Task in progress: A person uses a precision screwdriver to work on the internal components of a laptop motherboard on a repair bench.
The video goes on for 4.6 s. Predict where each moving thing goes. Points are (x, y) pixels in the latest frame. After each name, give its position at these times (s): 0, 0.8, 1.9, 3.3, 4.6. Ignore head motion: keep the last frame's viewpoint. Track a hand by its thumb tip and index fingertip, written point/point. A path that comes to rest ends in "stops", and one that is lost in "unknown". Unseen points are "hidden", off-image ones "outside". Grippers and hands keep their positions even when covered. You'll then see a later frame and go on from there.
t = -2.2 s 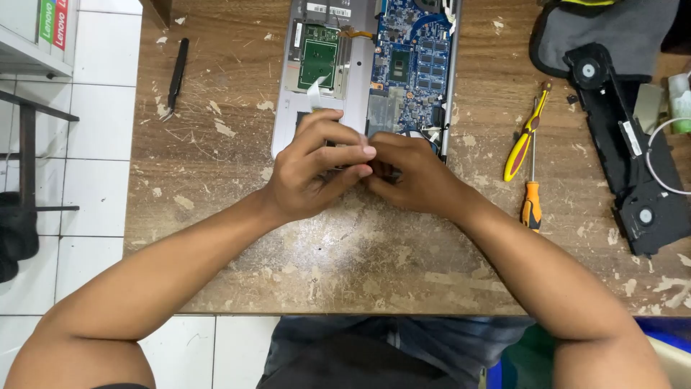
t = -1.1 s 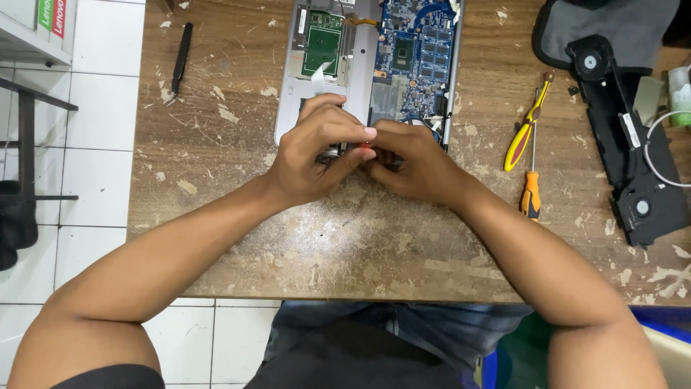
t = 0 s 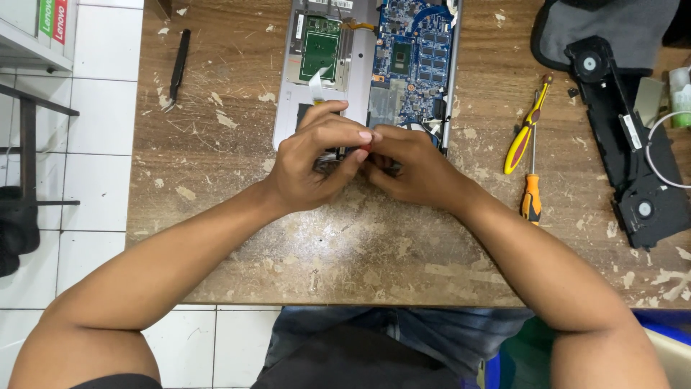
right hand: (364, 163)/(360, 162) (364, 163)/(359, 162) (360, 165)/(353, 159) (363, 164)/(362, 165) (366, 157)/(353, 149)

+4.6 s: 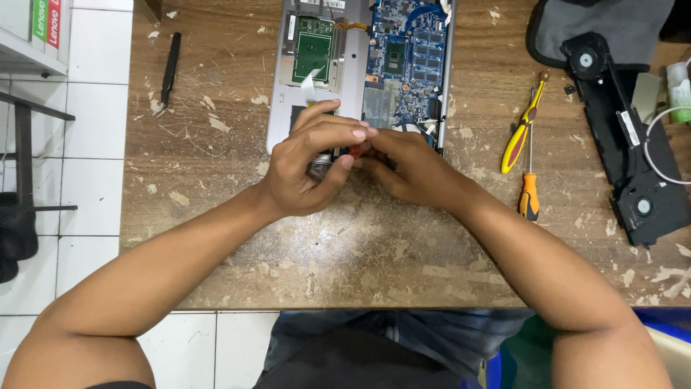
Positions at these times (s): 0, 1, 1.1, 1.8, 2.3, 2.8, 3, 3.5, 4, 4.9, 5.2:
left hand: (352, 157)/(366, 135) (365, 162)/(370, 147) (368, 160)/(369, 146) (369, 163)/(355, 159) (367, 161)/(367, 150) (364, 160)/(365, 153) (371, 162)/(354, 156) (362, 158)/(362, 150) (372, 167)/(365, 144) (367, 159)/(366, 150) (368, 163)/(355, 154)
right hand: (361, 159)/(347, 152) (359, 161)/(358, 163) (360, 161)/(361, 164) (353, 163)/(359, 165) (356, 165)/(362, 167) (355, 158)/(360, 164) (350, 165)/(357, 165) (357, 159)/(354, 164) (358, 162)/(356, 163) (361, 159)/(362, 163) (356, 163)/(363, 166)

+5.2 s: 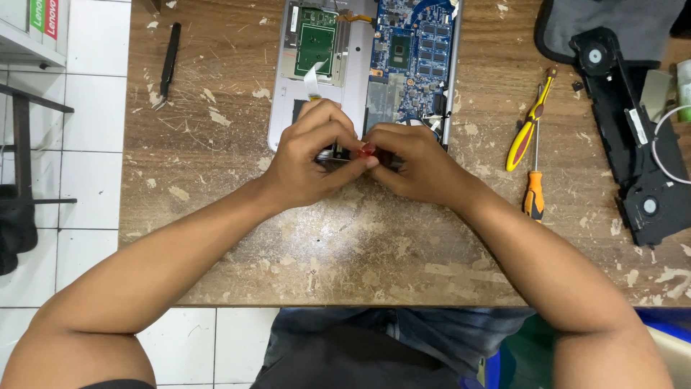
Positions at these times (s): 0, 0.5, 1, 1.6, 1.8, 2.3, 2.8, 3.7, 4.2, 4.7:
red-handled precision screwdriver: (366, 151) (368, 152) (369, 151) (365, 153) (362, 155) (367, 155) (354, 159) (357, 150) (377, 103) (381, 101)
left hand: (372, 159)/(360, 150) (373, 159)/(362, 152) (371, 161)/(370, 151) (371, 161)/(372, 151) (373, 158)/(356, 157) (375, 162)/(368, 154) (374, 171)/(366, 156) (335, 144)/(343, 152) (333, 144)/(337, 154) (335, 158)/(339, 162)
right hand: (360, 160)/(367, 162) (360, 159)/(366, 161) (361, 158)/(370, 161) (355, 158)/(362, 162) (361, 160)/(365, 162) (360, 160)/(369, 163) (350, 163)/(364, 164) (358, 161)/(357, 158) (364, 142)/(368, 136) (367, 141)/(373, 133)

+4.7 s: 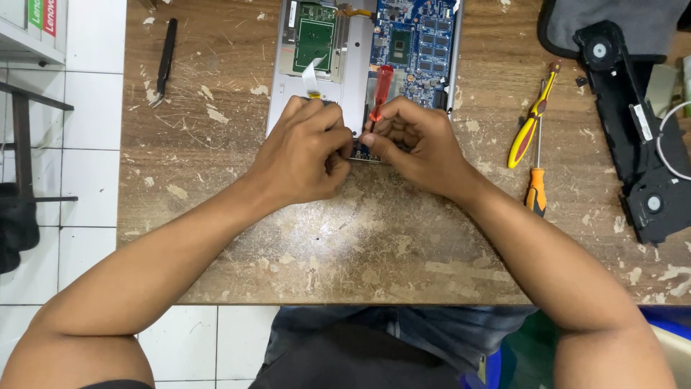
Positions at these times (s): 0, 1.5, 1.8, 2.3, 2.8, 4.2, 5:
red-handled precision screwdriver: (380, 97) (414, 145) (394, 152) (386, 142) stops
opened silver laptop with blue motherboard: (366, 59) (364, 89) stops
left hand: (335, 155)/(338, 160) (328, 135)/(337, 133) (343, 142)/(346, 130) (333, 125)/(336, 121) (313, 124)/(326, 117) (316, 146)/(337, 115) (311, 139)/(326, 104)
right hand: (366, 139)/(372, 130) (377, 148)/(373, 141) (378, 153)/(360, 135) (376, 153)/(355, 119) stops

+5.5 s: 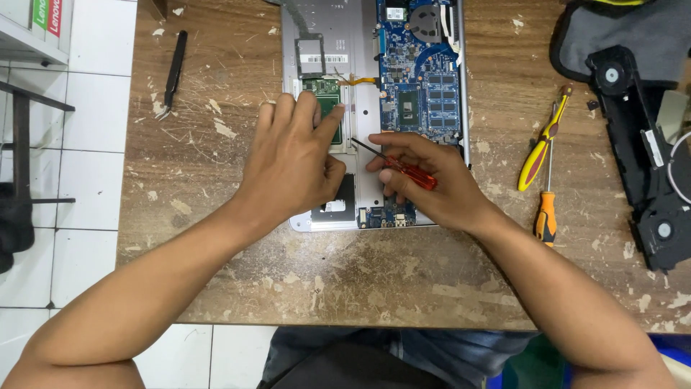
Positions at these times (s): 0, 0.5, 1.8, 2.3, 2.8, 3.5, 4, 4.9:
red-handled precision screwdriver: (401, 168) (405, 169) (419, 161) (430, 155) (430, 156) (436, 173) (441, 173) (413, 173)
opened silver laptop with blue motherboard: (375, 108) (375, 108) (376, 104) (374, 100) (374, 100) (375, 101) (378, 84) (380, 83)
left hand: (320, 160)/(339, 113) (350, 159)/(359, 148) (385, 186)/(369, 187) (379, 179)/(370, 179) (391, 233)/(379, 198) (382, 220)/(378, 192) (378, 200)/(367, 184) (381, 197)/(371, 188)
right hand: (384, 176)/(371, 139) (386, 176)/(378, 156) (401, 165)/(398, 165) (411, 153)/(407, 159) (414, 155)/(410, 166) (411, 174)/(407, 185) (422, 176)/(402, 179) (393, 177)/(422, 152)

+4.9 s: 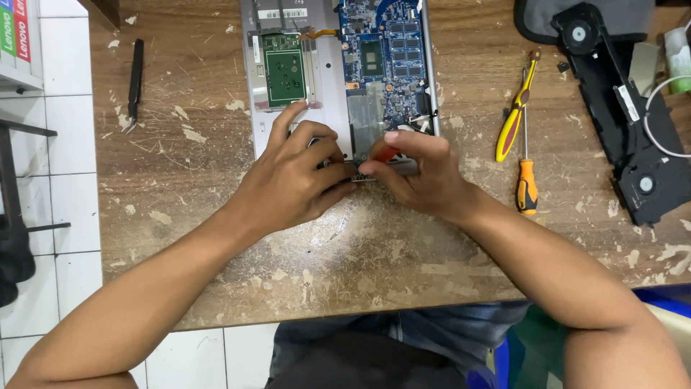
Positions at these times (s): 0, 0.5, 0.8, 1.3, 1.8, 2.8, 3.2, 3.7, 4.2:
red-handled precision screwdriver: (383, 156) (380, 158) (379, 159) (378, 165) (378, 170) (380, 166) (380, 162) (376, 168) (380, 161)
right hand: (364, 163)/(389, 134) (366, 174)/(392, 142) (363, 176)/(387, 140) (363, 182)/(387, 150) (358, 183)/(387, 158) (358, 175)/(379, 150) (364, 173)/(381, 146) (362, 175)/(374, 155) (366, 168)/(386, 148)

